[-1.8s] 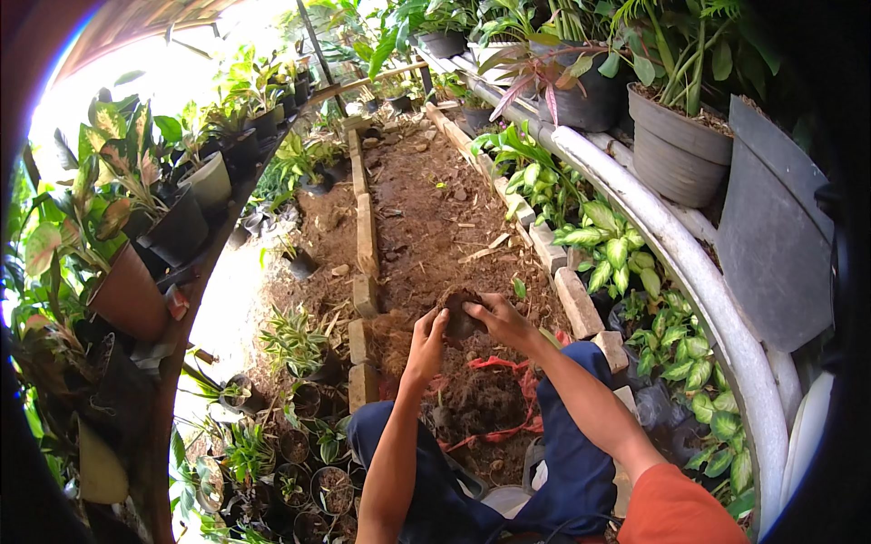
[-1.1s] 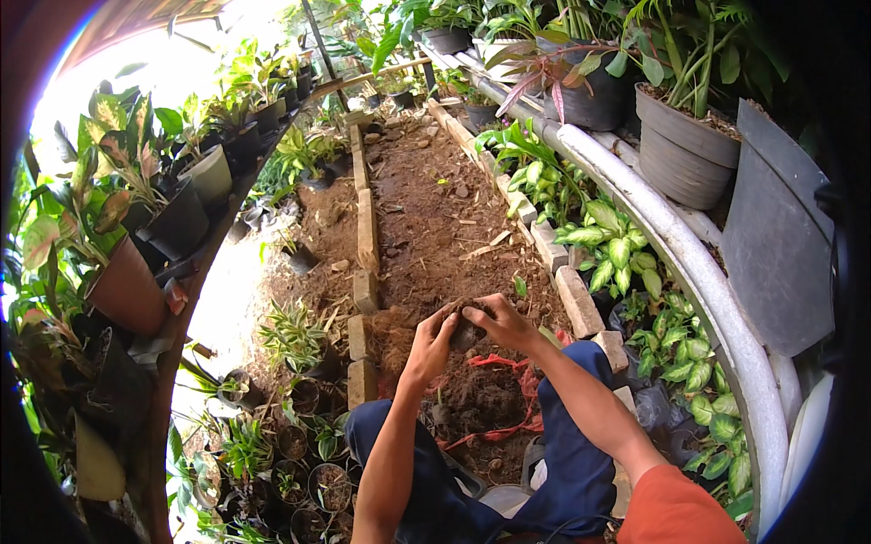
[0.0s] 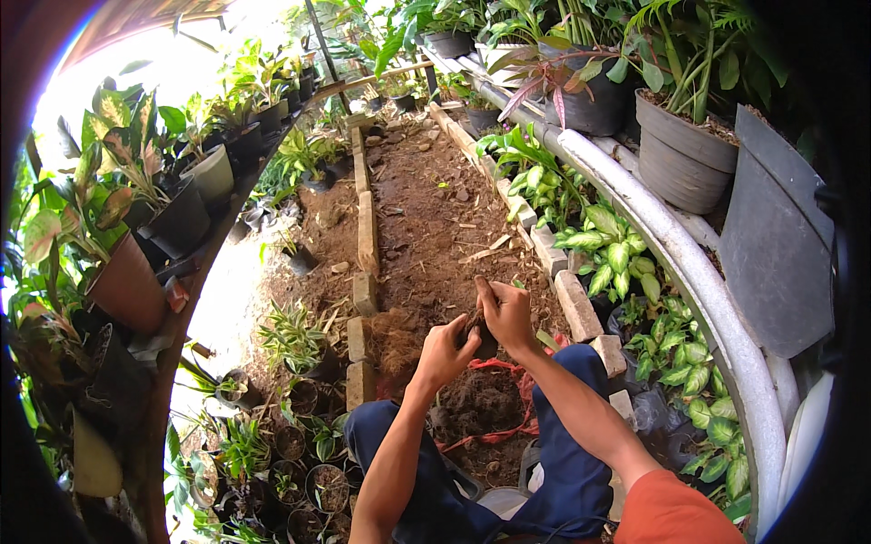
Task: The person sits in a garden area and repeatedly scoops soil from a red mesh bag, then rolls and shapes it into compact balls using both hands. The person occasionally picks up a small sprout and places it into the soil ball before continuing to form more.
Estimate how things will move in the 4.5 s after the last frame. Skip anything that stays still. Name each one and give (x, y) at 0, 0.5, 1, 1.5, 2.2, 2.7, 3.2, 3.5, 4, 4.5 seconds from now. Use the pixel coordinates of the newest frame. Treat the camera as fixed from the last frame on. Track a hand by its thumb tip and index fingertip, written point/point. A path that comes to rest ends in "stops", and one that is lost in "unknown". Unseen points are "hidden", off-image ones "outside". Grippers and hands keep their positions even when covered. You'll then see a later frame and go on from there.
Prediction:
thin dark brown mesh net: (479, 335) (482, 333) (472, 322) (469, 325) (465, 332) (473, 316) (476, 310) stops
left hand: (478, 332)/(466, 325) (482, 328)/(469, 324) (477, 327)/(464, 320) (479, 331)/(466, 330) (465, 324)/(454, 338) (478, 325)/(473, 320) stops
right hand: (478, 280)/(489, 302) (480, 272)/(493, 301) (472, 284)/(484, 300) (467, 286)/(482, 299) (462, 292)/(468, 305) (481, 272)/(479, 297) (486, 265)/(482, 295) (480, 267)/(484, 296) (502, 261)/(485, 294) (496, 260)/(487, 293)

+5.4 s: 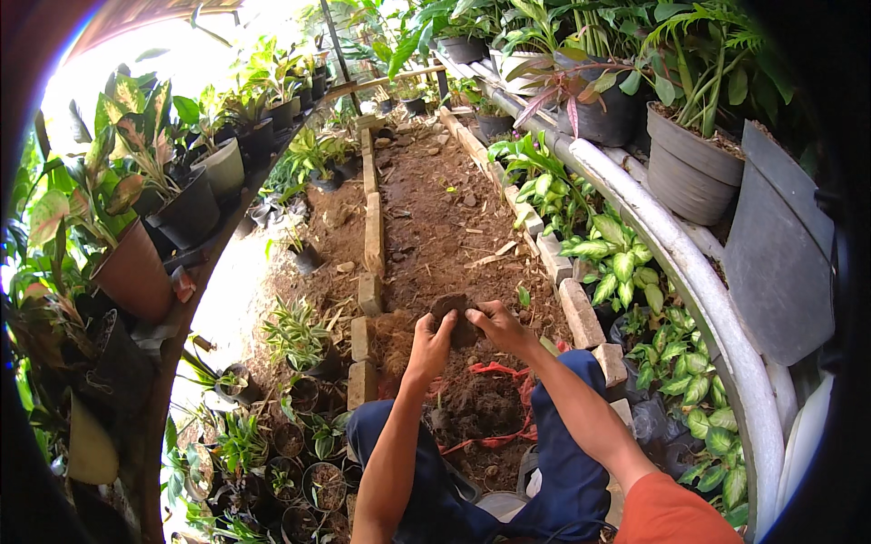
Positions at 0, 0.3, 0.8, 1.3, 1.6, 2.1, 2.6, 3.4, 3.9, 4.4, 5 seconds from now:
thin dark brown mesh net: (453, 317) (461, 325) (466, 332) (464, 335) (469, 341) (468, 340) (460, 316) (446, 328) (455, 317) (447, 322) (453, 330)
left hand: (456, 311)/(456, 309) (455, 317)/(462, 317) (456, 314)/(464, 318) (451, 311)/(452, 316) (459, 316)/(463, 321) (455, 313)/(456, 310) (455, 319)/(447, 320) (444, 327)/(446, 324) (447, 329)/(445, 321) (443, 328)/(446, 317) (435, 323)/(429, 308)
right hand: (467, 311)/(466, 323) (469, 310)/(464, 323) (471, 310)/(463, 320) (472, 308)/(469, 318) (469, 313)/(469, 324) (475, 313)/(484, 324) (467, 302)/(481, 317) (450, 330)/(465, 340) (459, 323)/(463, 319) (455, 321)/(456, 306) (463, 307)/(459, 301)

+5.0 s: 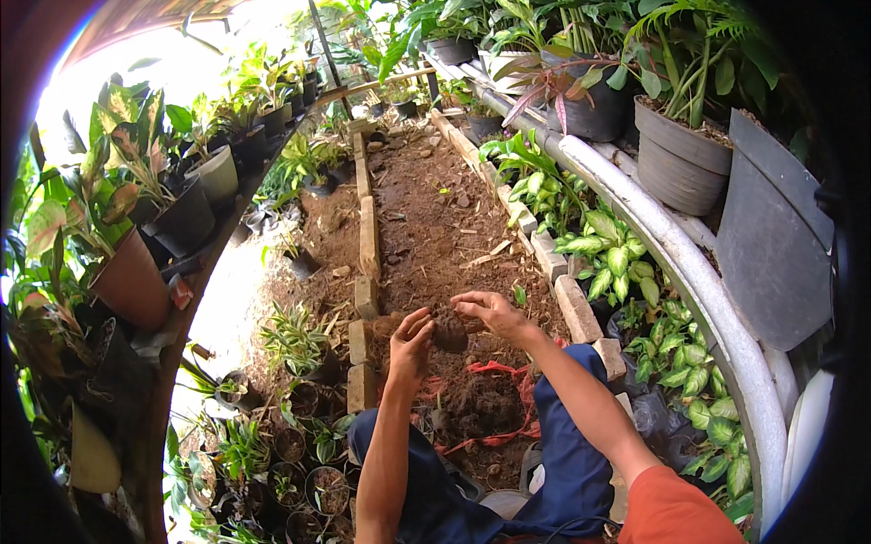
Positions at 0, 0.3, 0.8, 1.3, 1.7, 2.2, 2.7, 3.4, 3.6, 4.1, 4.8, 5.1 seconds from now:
left hand: (431, 323)/(425, 308) (444, 325)/(437, 307) (442, 329)/(437, 314) (447, 331)/(436, 314) (441, 328)/(426, 320) (449, 333)/(437, 317) (439, 322)/(425, 308) (438, 325)/(433, 318) (439, 327)/(436, 321) (449, 331)/(437, 324) (442, 323)/(437, 316) (443, 323)/(439, 322)
right hand: (458, 307)/(454, 300) (456, 326)/(455, 316) (461, 322)/(458, 315) (461, 328)/(461, 324) (453, 327)/(457, 322) (459, 330)/(460, 323) (450, 327)/(452, 322) (451, 322)/(461, 308) (451, 325)/(454, 316) (456, 329)/(462, 313) (454, 315)/(454, 306) (456, 315)/(455, 306)

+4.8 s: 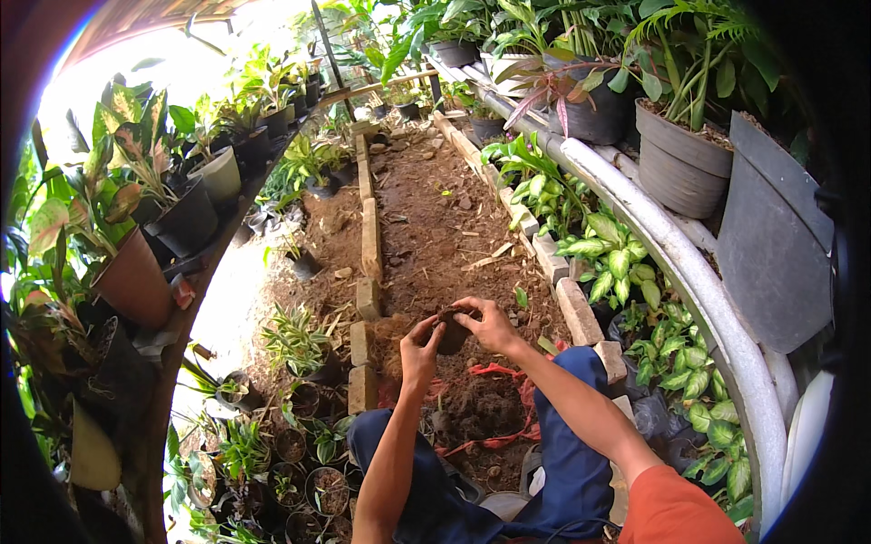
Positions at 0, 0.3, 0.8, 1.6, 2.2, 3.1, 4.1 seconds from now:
soil ball with sprout: (440, 420) (440, 420) (440, 420) (440, 420) (440, 420) (450, 416) (443, 403)
left hand: (443, 324)/(438, 317) (444, 325)/(441, 324) (445, 327)/(444, 327) (418, 338)/(426, 343) (442, 407)/(427, 416) (461, 426)/(437, 419) (438, 397)/(444, 399)
right hand: (456, 317)/(455, 308) (458, 317)/(456, 308) (454, 318)/(454, 312) (465, 292)/(481, 317) (460, 292)/(473, 318) (468, 293)/(469, 312) (469, 289)/(473, 310)

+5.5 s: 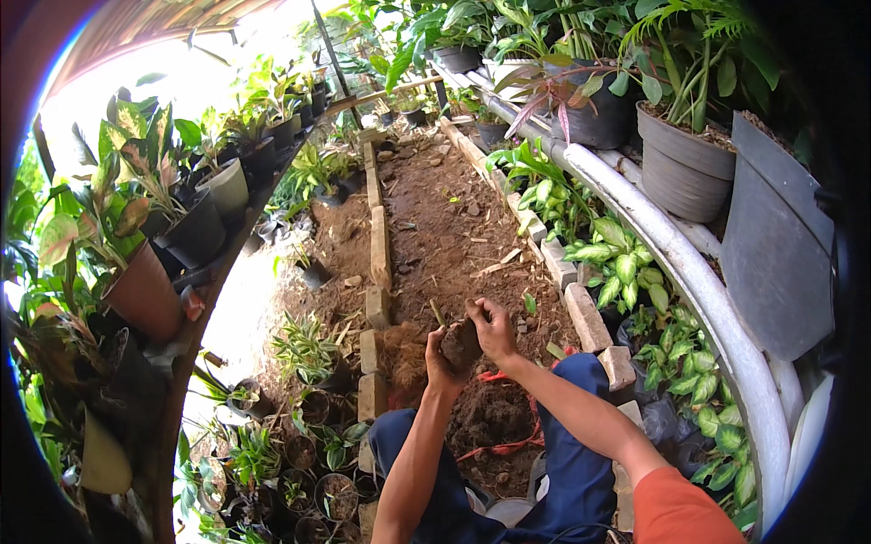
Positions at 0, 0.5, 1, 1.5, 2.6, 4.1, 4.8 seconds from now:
left hand: (440, 328)/(458, 320) (457, 327)/(474, 316) (457, 324)/(465, 322) (457, 324)/(464, 327) (447, 322)/(455, 321) (433, 326)/(441, 328) (427, 322)/(440, 321)
right hand: (469, 301)/(474, 315) (478, 305)/(489, 305) (481, 304)/(490, 304) (481, 302)/(490, 305) (508, 284)/(498, 300) (500, 289)/(489, 306) (496, 290)/(486, 308)

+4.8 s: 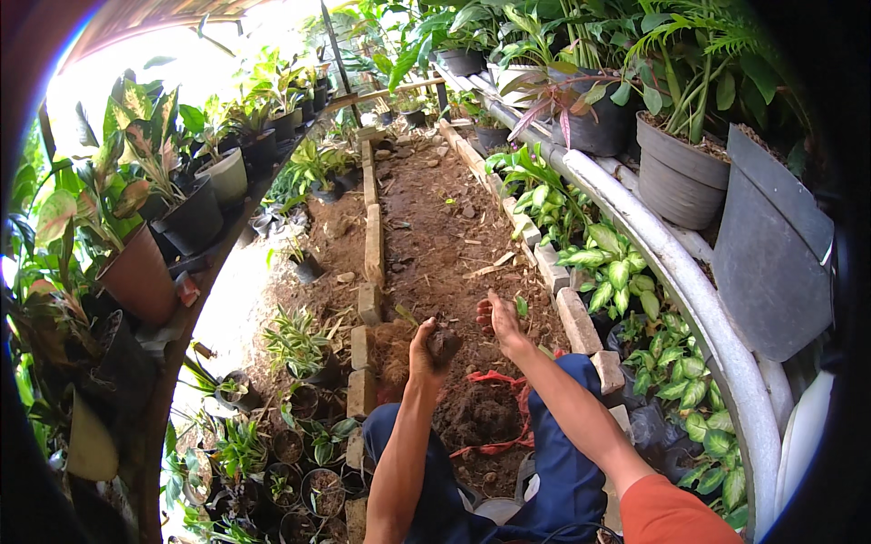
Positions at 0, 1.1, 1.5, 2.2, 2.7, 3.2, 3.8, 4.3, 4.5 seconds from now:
thin dark brown mesh net: (453, 340) (455, 344) (450, 331) (442, 347) (441, 340) (436, 347) stops
left hand: (422, 317)/(434, 317) (432, 324)/(439, 325) (416, 315)/(442, 311) (421, 325)/(448, 321) (417, 318)/(445, 311) (421, 331)/(440, 326) (417, 320)/(445, 316) (421, 335)/(437, 326) (421, 332)/(439, 326)
right hand: (490, 290)/(480, 306) (486, 291)/(478, 309) (475, 295)/(469, 299) (435, 351)/(437, 330) (442, 337)/(437, 312) (439, 344)/(432, 329) (436, 344)/(433, 320) (427, 357)/(430, 333) (438, 332)/(435, 326)

